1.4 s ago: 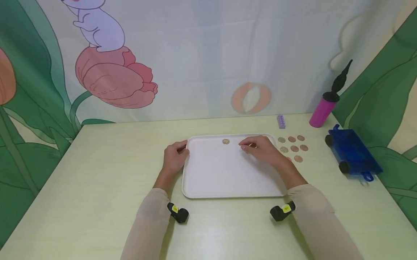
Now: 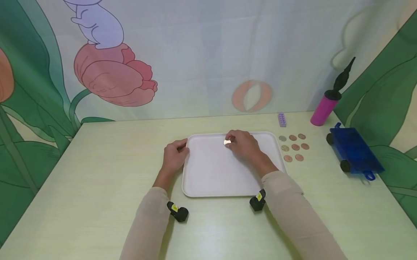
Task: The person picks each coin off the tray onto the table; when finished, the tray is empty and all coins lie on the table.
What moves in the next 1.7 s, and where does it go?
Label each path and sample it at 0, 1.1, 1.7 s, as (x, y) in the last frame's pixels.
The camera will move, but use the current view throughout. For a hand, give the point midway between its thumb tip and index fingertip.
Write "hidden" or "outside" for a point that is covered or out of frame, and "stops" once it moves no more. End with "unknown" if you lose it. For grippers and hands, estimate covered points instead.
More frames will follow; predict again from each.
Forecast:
gold coin: (227, 142) (245, 146) hidden
right hand: (225, 141) (241, 145) unknown

